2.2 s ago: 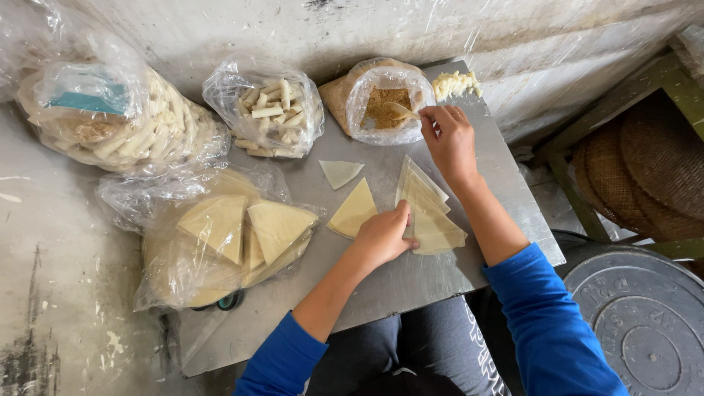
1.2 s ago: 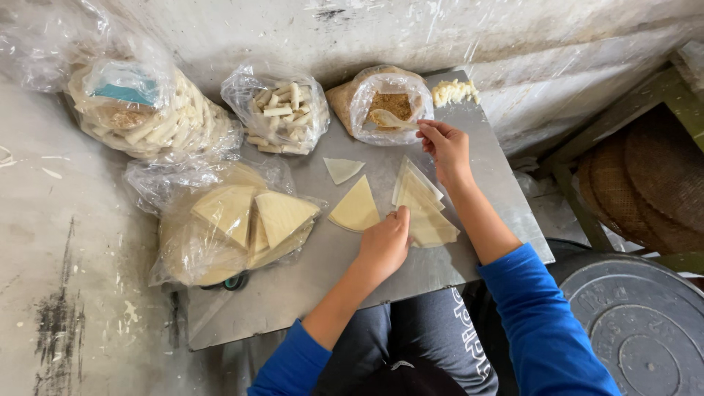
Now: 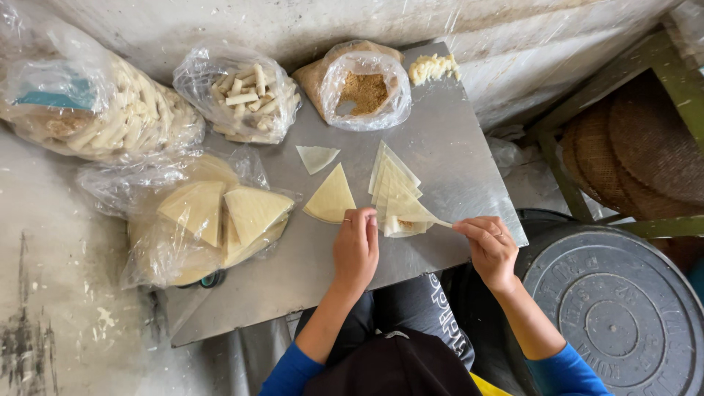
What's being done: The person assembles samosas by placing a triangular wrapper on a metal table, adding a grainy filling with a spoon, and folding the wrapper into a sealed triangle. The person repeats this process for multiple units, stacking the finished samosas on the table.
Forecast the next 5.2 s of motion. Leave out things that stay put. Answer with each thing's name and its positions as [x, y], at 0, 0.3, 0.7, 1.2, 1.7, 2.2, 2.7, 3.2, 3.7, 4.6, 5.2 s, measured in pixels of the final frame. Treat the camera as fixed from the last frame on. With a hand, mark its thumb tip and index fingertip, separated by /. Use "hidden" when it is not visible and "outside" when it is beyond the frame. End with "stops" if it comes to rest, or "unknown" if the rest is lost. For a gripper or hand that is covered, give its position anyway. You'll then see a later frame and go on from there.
small plastic spoon: [422, 216] [428, 220] [418, 209] [331, 93] [319, 106] [337, 105] [410, 211] [418, 238] [354, 115] stops
left hand: [374, 220]/[372, 214] [366, 221]/[363, 216] [369, 224]/[365, 221] [371, 231]/[363, 223] [376, 229]/[363, 219] [376, 229]/[363, 217] [381, 242]/[369, 220] [382, 235]/[371, 222] [380, 231]/[378, 221] [389, 239]/[377, 216] [387, 234]/[379, 217]
right hand: [465, 227]/[460, 225] [468, 226]/[462, 224] [466, 203]/[466, 201] [390, 95]/[389, 90] [375, 107]/[373, 104] [396, 106]/[390, 103] [460, 211]/[457, 203] [460, 230]/[454, 229] [403, 118]/[412, 89] [431, 220]/[434, 212] [423, 224]/[432, 211]

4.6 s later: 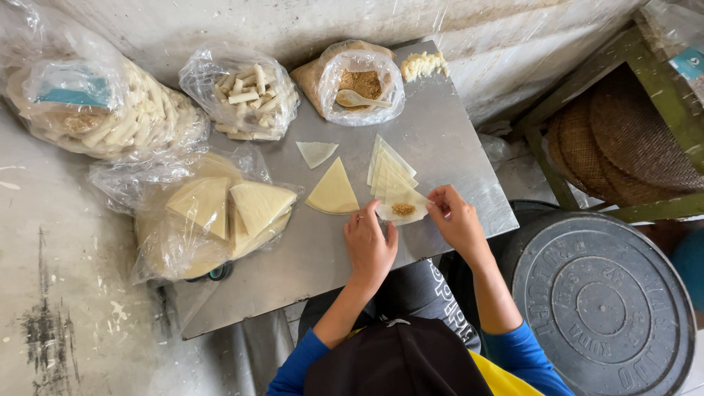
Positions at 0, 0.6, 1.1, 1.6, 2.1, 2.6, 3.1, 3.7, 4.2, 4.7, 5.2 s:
triangular pastry wrapper: [403, 206] [401, 204] [397, 204] [394, 208] [395, 209] [383, 215] [397, 213] [397, 213] [396, 208] [396, 209] [394, 202]
left hand: [390, 224]/[378, 201] [388, 219]/[380, 203] [380, 219]/[368, 197] [380, 227]/[369, 201] [387, 228]/[372, 203] [380, 226]/[364, 203] [374, 222]/[359, 197] [378, 225]/[363, 210] [387, 221]/[374, 212] [390, 234]/[383, 212] [388, 210]/[385, 209]
right hand: [429, 204]/[432, 197] [422, 209]/[430, 196] [418, 212]/[425, 201] [411, 220]/[419, 203] [412, 222]/[421, 204] [386, 205]/[382, 198] [423, 211]/[426, 206] [423, 222]/[431, 214] [418, 218]/[423, 213] [417, 217]/[416, 207] [405, 215]/[404, 204]

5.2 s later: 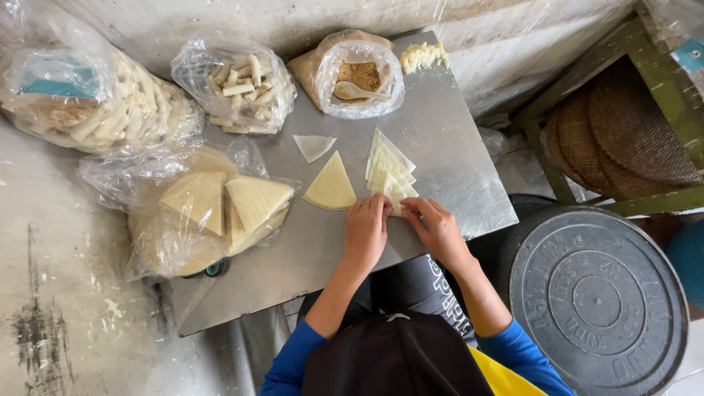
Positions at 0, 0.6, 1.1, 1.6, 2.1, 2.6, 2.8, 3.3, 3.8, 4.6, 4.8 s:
left hand: [389, 209]/[386, 208] [390, 212]/[386, 209] [391, 214]/[383, 217] [390, 222]/[386, 219] [385, 212]/[376, 199] [382, 215]/[378, 202] [383, 213]/[377, 199] [375, 205]/[368, 206] [377, 203]/[371, 202] stops
right hand: [406, 215]/[405, 203] [404, 206]/[406, 204] [404, 214]/[411, 212] [405, 220]/[406, 213] [428, 247]/[408, 220] [409, 209]/[397, 192] [402, 198]/[391, 183] [284, 74]/[286, 54] [383, 103]/[386, 94] [372, 100]/[371, 94] [385, 98]/[381, 94]

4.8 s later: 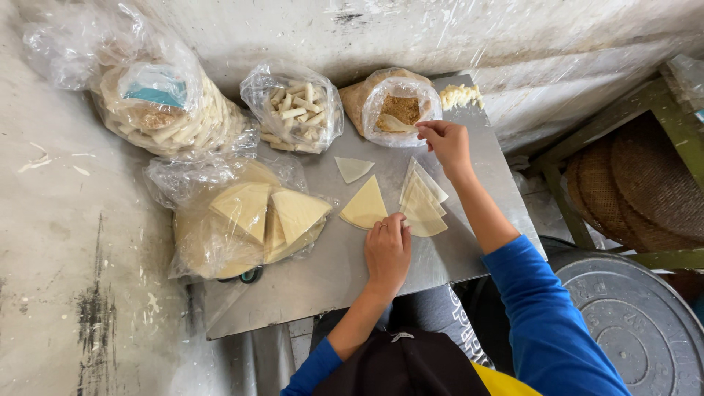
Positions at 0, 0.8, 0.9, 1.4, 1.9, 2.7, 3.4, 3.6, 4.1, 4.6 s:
small plastic spoon: [397, 125] [436, 219] [435, 220] [426, 124] [387, 126] stops
small translucent wrapper scrap: [352, 168] [352, 168] [352, 168] [352, 168] [352, 168] [392, 192] [422, 217] [424, 220] [427, 220] hidden
left hand: [408, 226]/[403, 220] [410, 231]/[404, 210] [409, 232]/[403, 211] [409, 231]/[404, 210] [410, 233]/[406, 215] [409, 233]/[401, 214] [411, 227]/[403, 209] [411, 228]/[404, 209] [415, 230]/[409, 210] [417, 235]/[419, 230]
right hand: [423, 128]/[419, 124] [469, 228]/[466, 219] [470, 232]/[466, 224] [452, 136]/[451, 130] [360, 164]/[364, 159] [395, 178]/[395, 173] [432, 215]/[431, 204] [446, 222]/[456, 216] [441, 230]/[452, 221] [434, 246]/[434, 225]

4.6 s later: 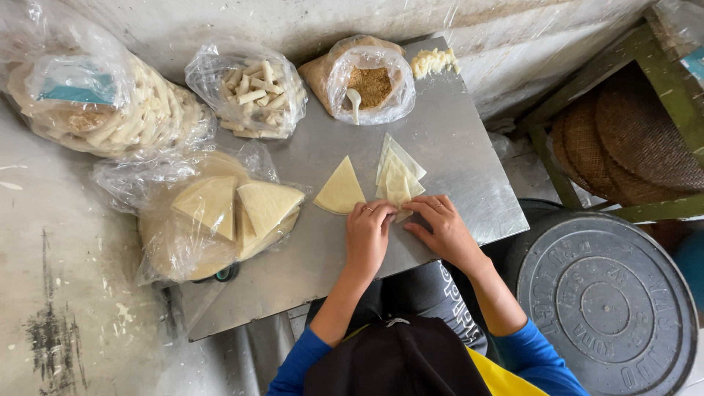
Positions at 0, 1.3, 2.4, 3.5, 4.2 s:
triangular pastry wrapper: [398, 200] [396, 190] [391, 181] [387, 118] hidden
left hand: [391, 216]/[392, 211] [391, 200]/[387, 197] [386, 188]/[380, 183] [387, 189]/[373, 187] [386, 185]/[376, 179]
right hand: [408, 226]/[406, 206] [408, 201]/[406, 193] [405, 187]/[401, 177] [406, 120]/[412, 109] [351, 104]/[343, 101]

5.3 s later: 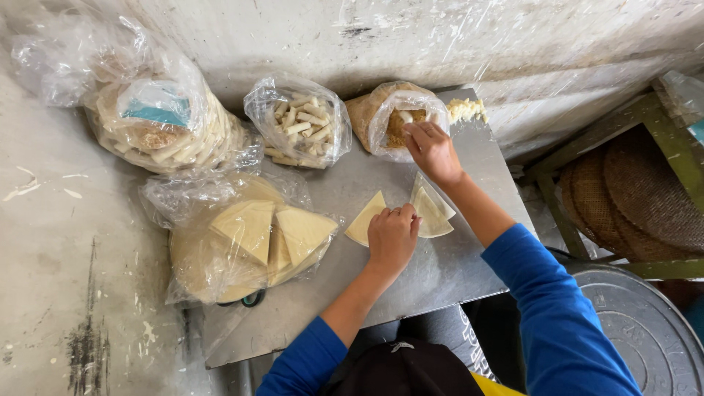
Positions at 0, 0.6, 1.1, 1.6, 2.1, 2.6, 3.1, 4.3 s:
small plastic spoon: [407, 120] [405, 133] [424, 133] [414, 129] [435, 147] [441, 213] [440, 217] [457, 214]
right hand: [407, 134]/[407, 127] [423, 130]/[418, 128] [448, 132]/[441, 131] [437, 129]/[432, 127] [472, 151]/[462, 148] [469, 221]/[464, 214] [480, 225]/[478, 219] [488, 217]/[482, 212]

